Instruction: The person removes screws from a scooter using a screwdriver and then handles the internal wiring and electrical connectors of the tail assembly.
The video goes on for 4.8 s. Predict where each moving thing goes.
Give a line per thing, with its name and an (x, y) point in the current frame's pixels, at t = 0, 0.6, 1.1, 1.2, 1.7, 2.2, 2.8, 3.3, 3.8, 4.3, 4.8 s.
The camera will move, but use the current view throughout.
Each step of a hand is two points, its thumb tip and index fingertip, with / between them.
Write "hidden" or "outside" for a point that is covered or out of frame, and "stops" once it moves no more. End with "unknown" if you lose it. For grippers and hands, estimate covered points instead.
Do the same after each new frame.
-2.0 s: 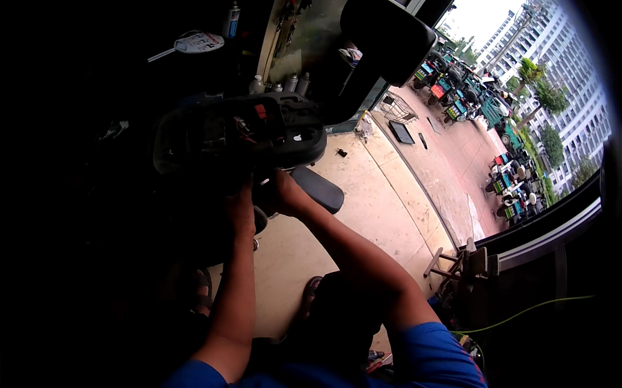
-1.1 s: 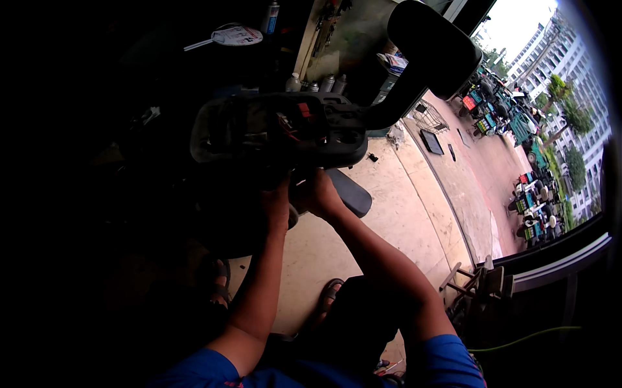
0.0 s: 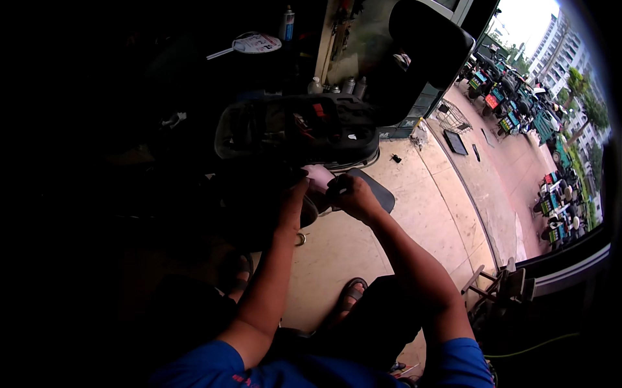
short green-handled screwdriver: (341, 191) (328, 246) (310, 289) (301, 285) stops
left hand: (306, 180)/(303, 170) (270, 226)/(274, 218) (266, 228)/(266, 225) (273, 228)/(272, 224) (304, 140)/(307, 133) (286, 120)/(287, 110) (278, 129)/(287, 78) (283, 131)/(295, 113) (276, 146)/(282, 136) (282, 155)/(286, 132) (290, 142)/(287, 123)
right hand: (330, 197)/(333, 189) (339, 263)/(340, 260) (316, 287)/(316, 285) (320, 278)/(320, 277) (322, 265)/(317, 259) (344, 158)/(345, 127) (274, 111)/(281, 103) (348, 124)/(347, 117) (337, 147)/(328, 140) (329, 135)/(320, 126) (338, 123)/(330, 116)

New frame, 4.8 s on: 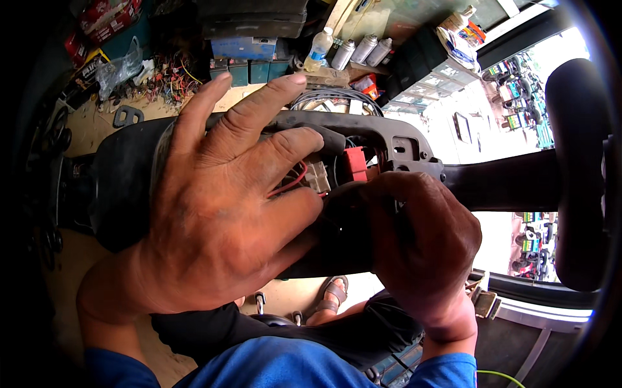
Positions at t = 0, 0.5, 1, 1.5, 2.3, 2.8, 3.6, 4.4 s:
left hand: (291, 233)/(288, 208) (287, 234)/(291, 228) (292, 235)/(314, 228) (288, 245)/(300, 244) (288, 242)/(290, 242) (293, 234)/(293, 236) (281, 248)/(289, 244) (279, 248)/(295, 243)
right hand: (387, 205)/(379, 198) (380, 265)/(367, 245) (383, 255)/(367, 243) (365, 254)/(370, 256) (380, 317)/(371, 303) (336, 248)/(332, 206) (354, 234)/(320, 198) (317, 230)/(320, 210)

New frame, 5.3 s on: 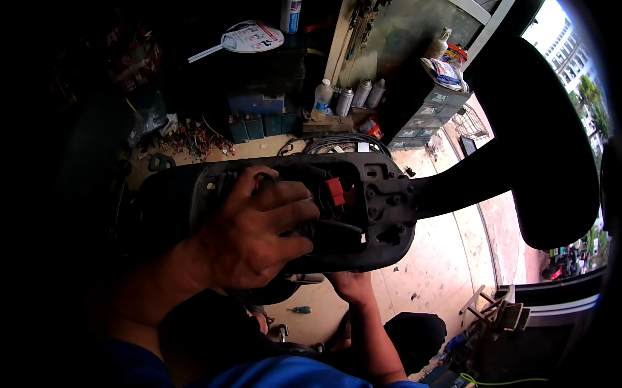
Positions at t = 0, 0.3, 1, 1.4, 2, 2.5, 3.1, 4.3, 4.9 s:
white connector with red and black wires: hidden (306, 203) (303, 212) (301, 200) (297, 200) (294, 200) hidden hidden (278, 222)
left hand: (282, 257)/(299, 245) (276, 225)/(297, 217) (277, 200)/(287, 166) (299, 201)/(287, 186) (294, 197)/(280, 185) (285, 213)/(290, 183) (304, 221)/(297, 190) (282, 198)/(294, 179) (278, 202)/(298, 175)
right hand: (319, 262)/(322, 241) (323, 263)/(327, 241) (325, 265)/(323, 244) (318, 260)/(319, 244) (312, 253)/(314, 238) (313, 246)/(315, 231) (308, 247)/(307, 237) (315, 243)/(317, 234) (313, 241)/(315, 228)

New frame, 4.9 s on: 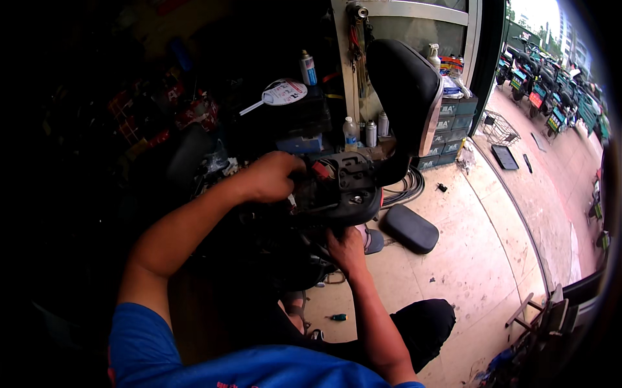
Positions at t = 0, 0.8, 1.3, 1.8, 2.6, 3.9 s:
white connector with red and black wires: (293, 201) (309, 197) hidden hidden hidden hidden
left hand: (290, 186)/(305, 172) (305, 181)/(324, 178) (331, 198)/(334, 179) (321, 208)/(321, 167) (318, 214)/(315, 201) (327, 217)/(321, 208)
right hand: (328, 228)/(331, 219) (328, 230)/(332, 216) (349, 239)/(367, 216) (335, 220)/(333, 188) (335, 211)/(329, 187) (338, 211)/(341, 206)

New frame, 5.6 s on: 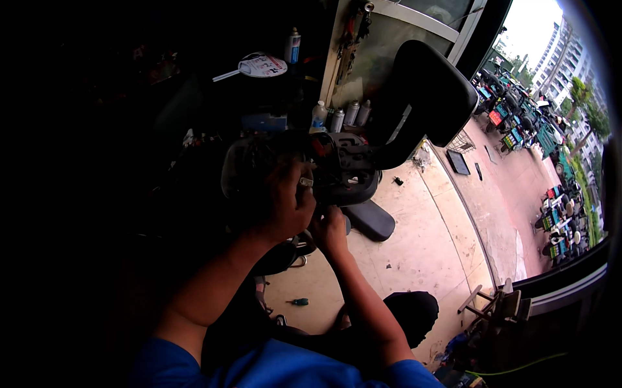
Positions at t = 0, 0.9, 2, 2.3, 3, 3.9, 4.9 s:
left hand: (303, 189)/(309, 171) (299, 194)/(304, 181) (305, 208)/(306, 197) (301, 207)/(302, 198) (304, 210)/(318, 185) (312, 210)/(325, 179) (317, 209)/(323, 175)
right hand: (315, 211)/(315, 197) (333, 215)/(333, 211) (334, 244)/(330, 238) (336, 239)/(330, 232) (340, 240)/(332, 231) (328, 217)/(329, 219) (319, 217)/(317, 206)

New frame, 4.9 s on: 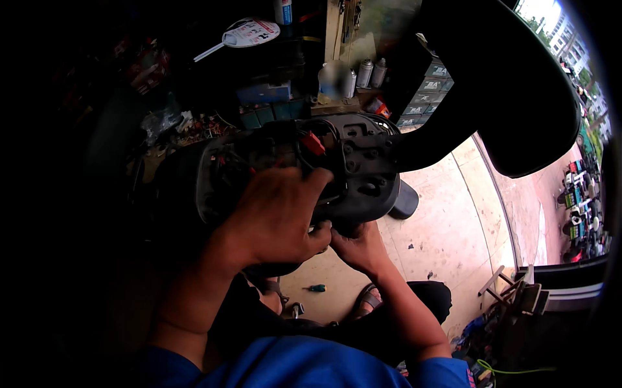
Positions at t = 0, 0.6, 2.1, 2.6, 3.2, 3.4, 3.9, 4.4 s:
black cable with charging socket and white plug: hidden hidden (344, 247) (344, 317) outside outside outside outside
left hand: (319, 225)/(324, 179) (313, 235)/(330, 180) (316, 261)/(318, 233) (334, 327)/(348, 299) outside outside outside outside
right hand: (325, 224)/(322, 208) (330, 229)/(328, 222) (350, 256)/(344, 240) (347, 326)/(353, 309) outside outside outside outside

